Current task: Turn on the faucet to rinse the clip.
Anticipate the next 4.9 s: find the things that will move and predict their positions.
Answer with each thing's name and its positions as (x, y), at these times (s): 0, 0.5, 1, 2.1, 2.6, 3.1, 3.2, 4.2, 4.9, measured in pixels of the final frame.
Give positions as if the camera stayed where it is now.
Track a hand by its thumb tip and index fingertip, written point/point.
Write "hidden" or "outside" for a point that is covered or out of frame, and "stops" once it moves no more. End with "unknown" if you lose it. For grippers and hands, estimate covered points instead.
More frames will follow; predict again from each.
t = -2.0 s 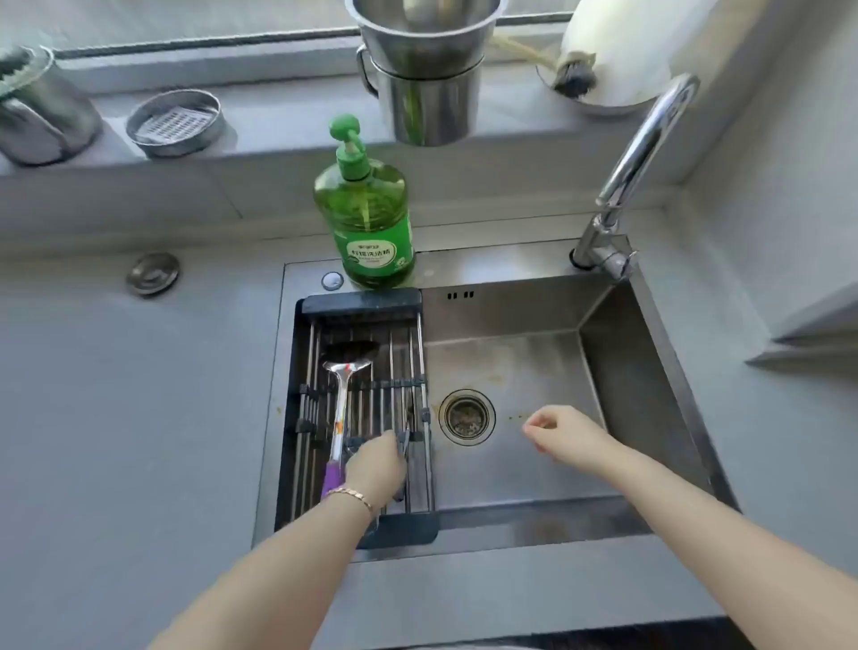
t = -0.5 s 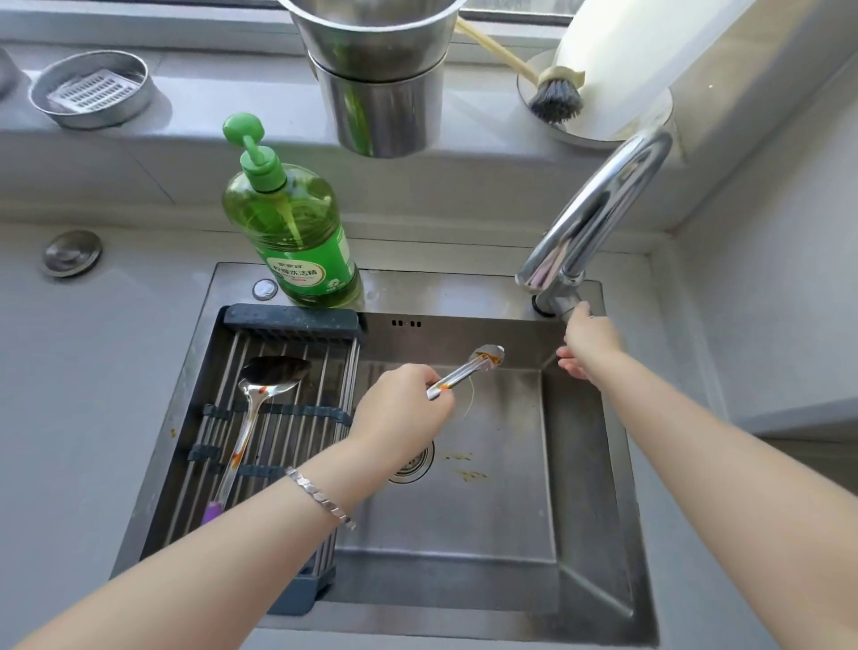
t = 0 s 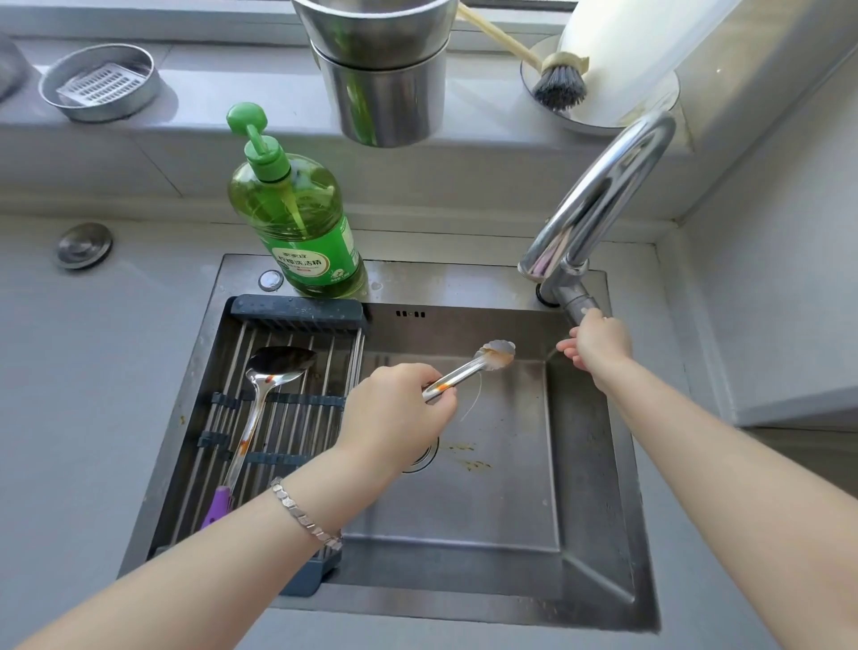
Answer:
metal tongs: (459, 374) (444, 376) (414, 396) (486, 365) (446, 373) (402, 382) (410, 380) (447, 393) (453, 393)
left hand: (444, 381)/(444, 390) (431, 381)/(429, 392) (405, 415)/(393, 437) (475, 372)/(479, 405) (442, 386)/(427, 401) (385, 406)/(396, 401) (390, 407)/(401, 401) (429, 452)/(440, 451) (455, 406)/(448, 453)
right hand: (590, 317)/(569, 333) (508, 324)/(505, 339) (435, 351)/(443, 360) (491, 332)/(501, 341) (492, 307)/(470, 345) (439, 383)/(431, 389) (459, 369)/(444, 389) (427, 377)/(433, 379) (458, 345)/(432, 367)

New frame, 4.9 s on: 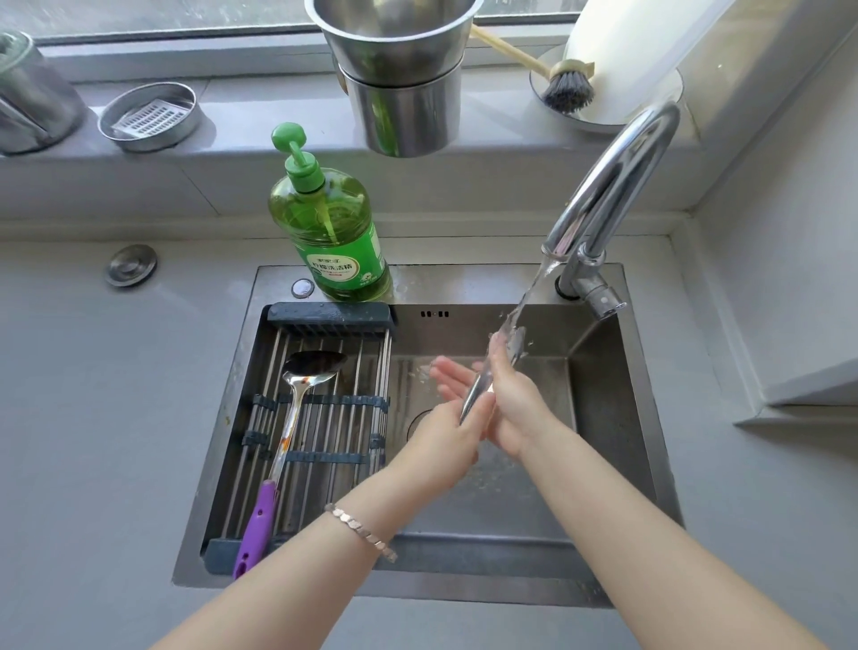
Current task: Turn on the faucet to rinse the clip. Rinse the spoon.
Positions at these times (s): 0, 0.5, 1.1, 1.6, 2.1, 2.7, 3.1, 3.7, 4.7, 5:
metal tongs: (485, 377) (465, 371) (522, 361) (477, 384) (570, 495) (534, 482) (515, 499) stops
steel spatula spoon with purple handle: (286, 440) (286, 440) (286, 440) (286, 440) (286, 440) (286, 440) (286, 440) (277, 431) (370, 464) (367, 459)
left hand: (488, 390)/(484, 433) (462, 368)/(457, 417) (491, 348)/(488, 340) (476, 416)/(479, 420) (452, 453)/(458, 458) (423, 448)/(432, 456) (395, 435)/(400, 423) (278, 436)/(284, 449) (398, 451)/(371, 468) (398, 443)/(373, 465)
right hand: (487, 333)/(463, 356) (463, 337)/(450, 346) (519, 336)/(496, 344) (446, 382)/(457, 388) (531, 477)/(593, 447) (502, 475)/(573, 461) (499, 468)/(517, 455) (491, 463)/(491, 457) (434, 450)/(451, 366) (421, 443)/(437, 363)

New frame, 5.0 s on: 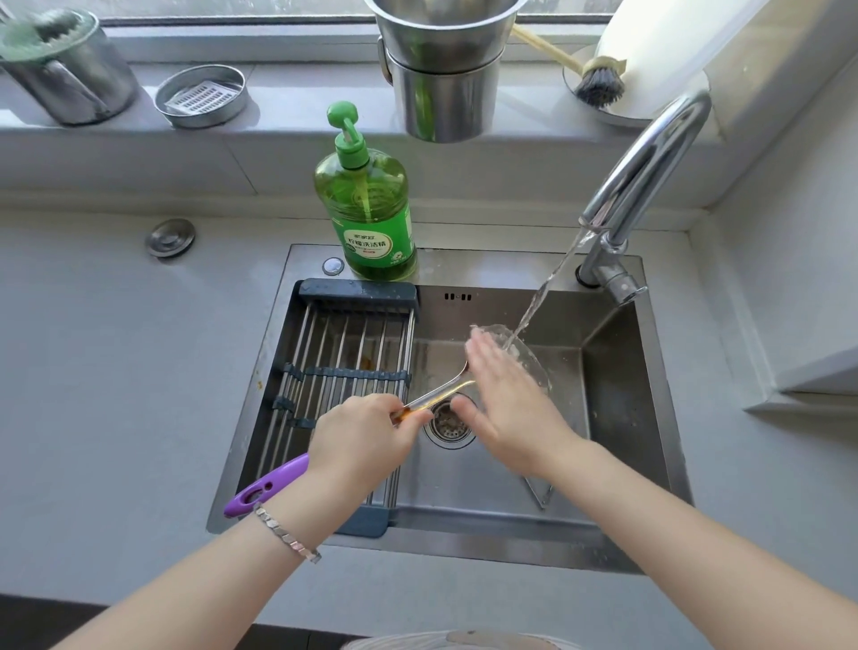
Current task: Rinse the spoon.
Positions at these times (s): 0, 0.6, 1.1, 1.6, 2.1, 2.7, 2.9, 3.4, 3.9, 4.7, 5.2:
steel spatula spoon with purple handle: (405, 411) (415, 404) (445, 407) (436, 381) (462, 378) (472, 359) (486, 355) (493, 354) (460, 389) (444, 378) (416, 403)
left hand: (432, 401)/(406, 422) (440, 392)/(411, 415) (455, 414)/(447, 413) (426, 389)/(410, 403) (439, 384)/(431, 396) (445, 357)/(450, 356) (458, 348)/(461, 345) (465, 348)/(475, 353) (450, 389)/(431, 405) (423, 381)/(418, 374) (394, 398)/(384, 399)
right hand: (459, 395)/(467, 332) (444, 383)/(463, 331) (531, 335)/(536, 371) (546, 348)/(531, 358) (497, 353)/(496, 348) (453, 368)/(467, 364) (499, 357)/(507, 354) (534, 354)/(535, 349) (497, 384)/(499, 369) (464, 433)/(439, 352) (506, 401)/(526, 337)

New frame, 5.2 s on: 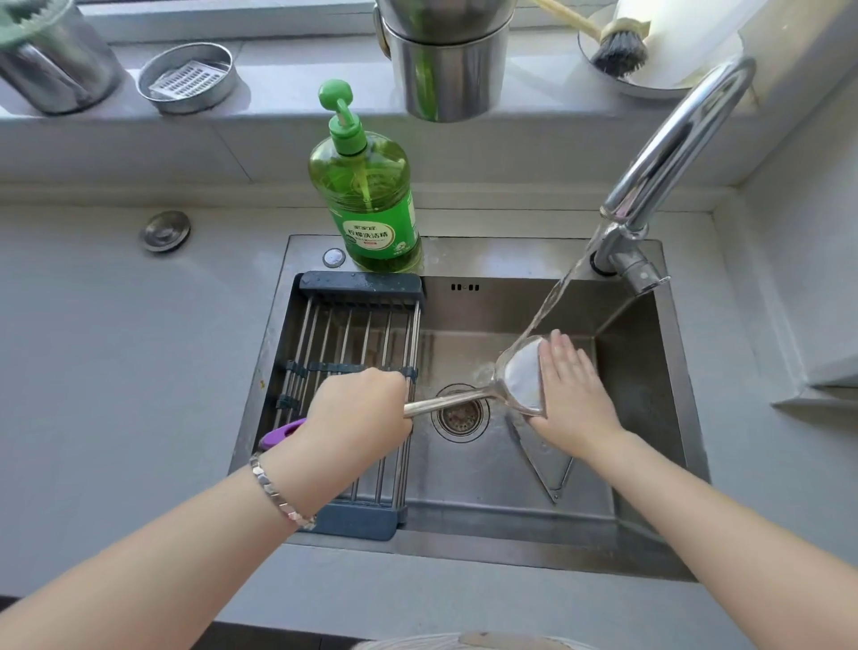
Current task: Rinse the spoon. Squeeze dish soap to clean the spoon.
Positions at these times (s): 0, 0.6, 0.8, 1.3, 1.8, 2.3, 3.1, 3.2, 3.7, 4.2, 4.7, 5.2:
steel spatula spoon with purple handle: (422, 406) (405, 412) (403, 412) (406, 421) (541, 369) (514, 367) (397, 377) (366, 375) (329, 333) (331, 312) (326, 324) (346, 382)
left hand: (399, 401)/(388, 403) (385, 418)/(372, 420) (383, 420)/(370, 422) (388, 419)/(375, 430) (525, 355)/(528, 356) (502, 350)/(490, 354) (402, 382)/(383, 390) (383, 371)/(351, 392) (355, 326)/(316, 351) (349, 300)/(341, 305) (340, 313)/(333, 317) (390, 362)/(343, 401)
right hand: (517, 399)/(538, 331) (539, 386)/(525, 332) (534, 424)/(495, 388) (536, 412)/(523, 405) (588, 463)/(580, 451) (611, 353)/(628, 320) (545, 365)/(536, 371) (502, 336)/(490, 340) (326, 95)/(328, 152) (330, 96)/(320, 114) (323, 92)/(317, 118) (452, 294)/(434, 297)

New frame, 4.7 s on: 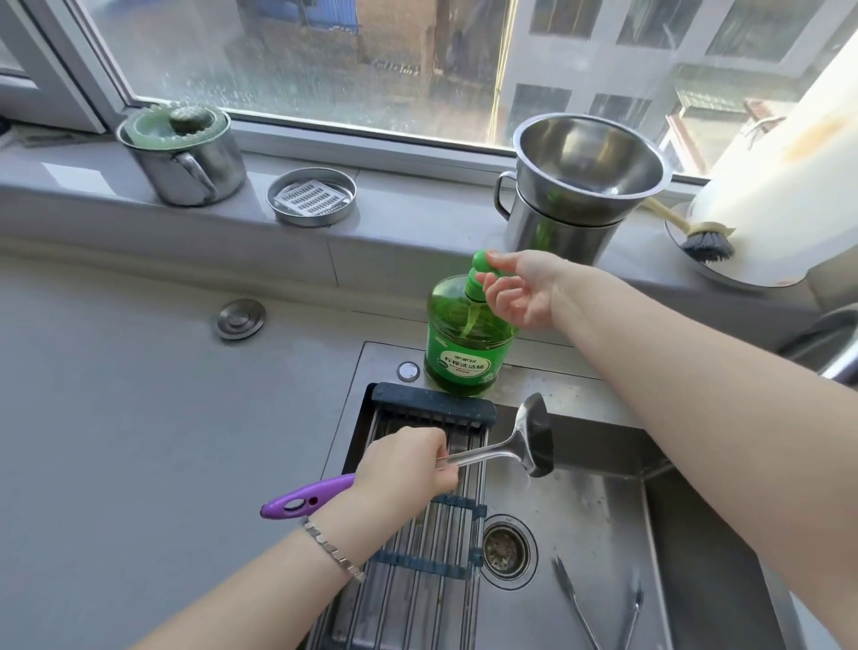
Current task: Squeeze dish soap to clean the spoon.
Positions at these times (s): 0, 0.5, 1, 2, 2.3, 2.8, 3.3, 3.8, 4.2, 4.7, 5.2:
steel spatula spoon with purple handle: (436, 465) (482, 552) (554, 600) (588, 623) (588, 629) (595, 616) (596, 614) (594, 614) (585, 642) (592, 647) (593, 646)
left hand: (454, 456)/(442, 457) (533, 536)/(476, 576) (603, 588)/(537, 628) (644, 616)/(567, 644) (639, 620)/outside (628, 600)/(566, 642) (624, 596)/(568, 645) (634, 596)/(577, 639) (639, 624)/outside outside outside
right hand: (478, 252)/(475, 276) (603, 470)/(570, 462) outside/(644, 514) (767, 615)/(659, 475) (743, 617)/(686, 484) (722, 640)/(683, 507) (717, 643)/(686, 521) (721, 621)/(673, 489) (704, 614)/(636, 494) (678, 592)/(708, 601) (681, 619)/(732, 617)

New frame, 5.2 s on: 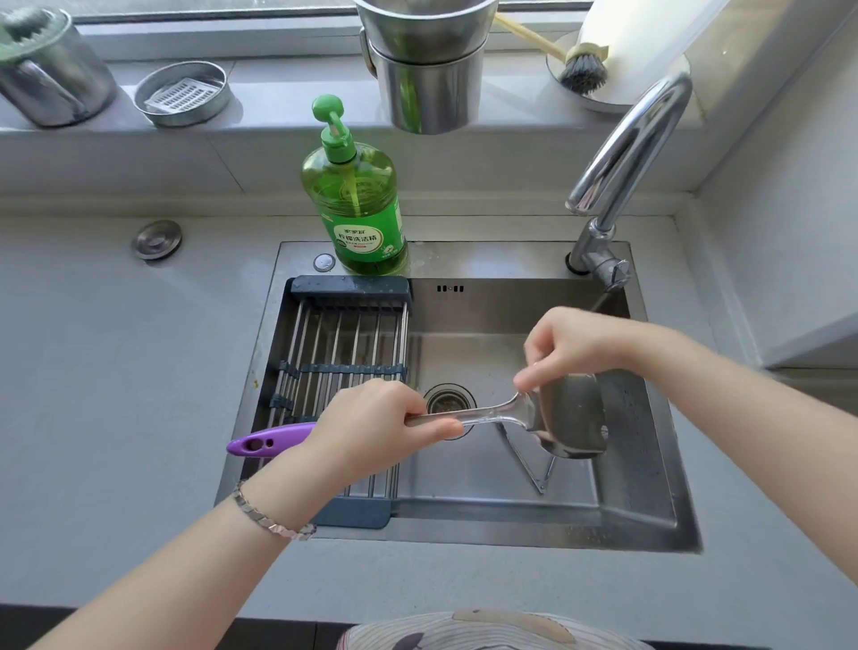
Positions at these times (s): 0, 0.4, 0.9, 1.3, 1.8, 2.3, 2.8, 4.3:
steel spatula spoon with purple handle: (432, 420) (420, 403) (447, 387) (440, 390) (385, 347) (373, 326) (380, 320) (424, 370)
left hand: (462, 422)/(401, 437) (446, 404)/(390, 430) (465, 374)/(426, 416) (428, 309)/(429, 329) (311, 261)/(341, 275) (285, 257)/(323, 263) (280, 257)/(315, 262) (319, 301)/(346, 308)
right hand: (507, 391)/(546, 381) (525, 330)/(537, 340) (537, 314)/(525, 320) (442, 307)/(426, 323) (375, 180)/(378, 217) (324, 111)/(323, 130) (326, 105)/(321, 132) (419, 369)/(431, 405)

